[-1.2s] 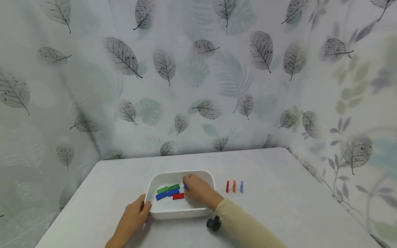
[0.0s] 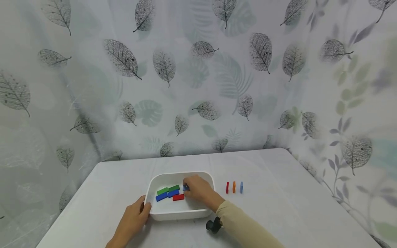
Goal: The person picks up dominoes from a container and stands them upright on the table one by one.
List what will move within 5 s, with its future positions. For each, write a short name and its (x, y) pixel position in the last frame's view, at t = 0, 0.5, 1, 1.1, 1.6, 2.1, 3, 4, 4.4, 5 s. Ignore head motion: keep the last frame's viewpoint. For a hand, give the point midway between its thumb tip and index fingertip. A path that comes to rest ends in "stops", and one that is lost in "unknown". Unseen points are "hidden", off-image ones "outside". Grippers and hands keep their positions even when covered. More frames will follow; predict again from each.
light blue domino: (186, 188) (186, 185) (186, 182) (187, 181) (191, 176) (203, 169) (219, 184) (224, 193) stops
right hand: (186, 191) (186, 188) (186, 185) (187, 183) (191, 178) (203, 172) (218, 187) (224, 196) stops

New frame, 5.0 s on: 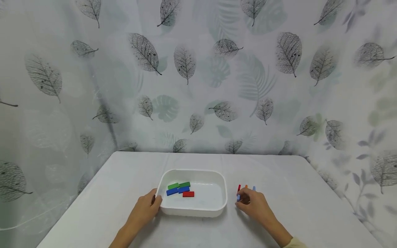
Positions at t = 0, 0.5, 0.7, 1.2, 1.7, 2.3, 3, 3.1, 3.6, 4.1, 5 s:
red domino: (189, 194) (189, 194) (189, 194) (189, 194) (189, 194) (188, 194) (189, 192) (189, 192) (190, 190) (193, 188) (199, 184)
right hand: (238, 201) (240, 201) (238, 196) (200, 190) (191, 194) (191, 198) (189, 197) (189, 197) (191, 194) (193, 191) (199, 188)

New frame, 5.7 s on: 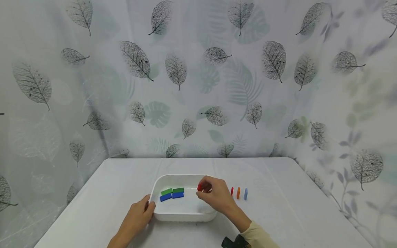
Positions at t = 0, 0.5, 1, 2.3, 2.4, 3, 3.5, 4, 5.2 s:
red domino: (200, 187) (207, 186) (216, 186) (235, 193) (236, 194) (239, 198) (239, 201) (239, 202) hidden
right hand: (200, 191) (208, 190) (217, 190) (235, 195) (236, 197) (239, 203) (238, 205) (239, 206) (223, 196)

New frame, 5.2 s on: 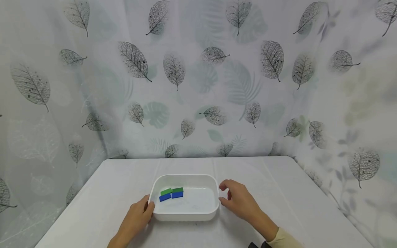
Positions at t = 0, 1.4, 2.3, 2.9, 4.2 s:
right hand: (222, 195) (177, 198) (182, 204) (180, 201) (180, 201)

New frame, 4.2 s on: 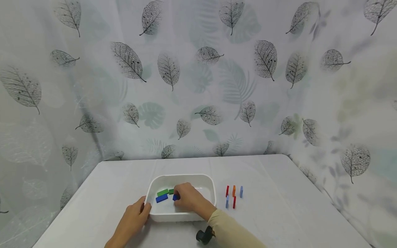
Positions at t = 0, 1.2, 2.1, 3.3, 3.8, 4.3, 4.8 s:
dark blue domino: (176, 197) (183, 188) (196, 185) (219, 182) (233, 184) (240, 191) (241, 195)
right hand: (176, 201) (183, 191) (196, 188) (219, 185) (233, 186) (240, 193) (241, 197)

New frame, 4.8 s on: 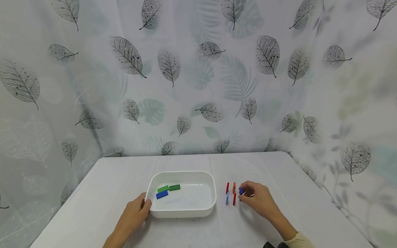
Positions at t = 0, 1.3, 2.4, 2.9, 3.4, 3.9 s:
dark blue domino: (241, 192) (242, 198) stops
right hand: (241, 194) (241, 201) (234, 192) (204, 187) (182, 188) (175, 191)

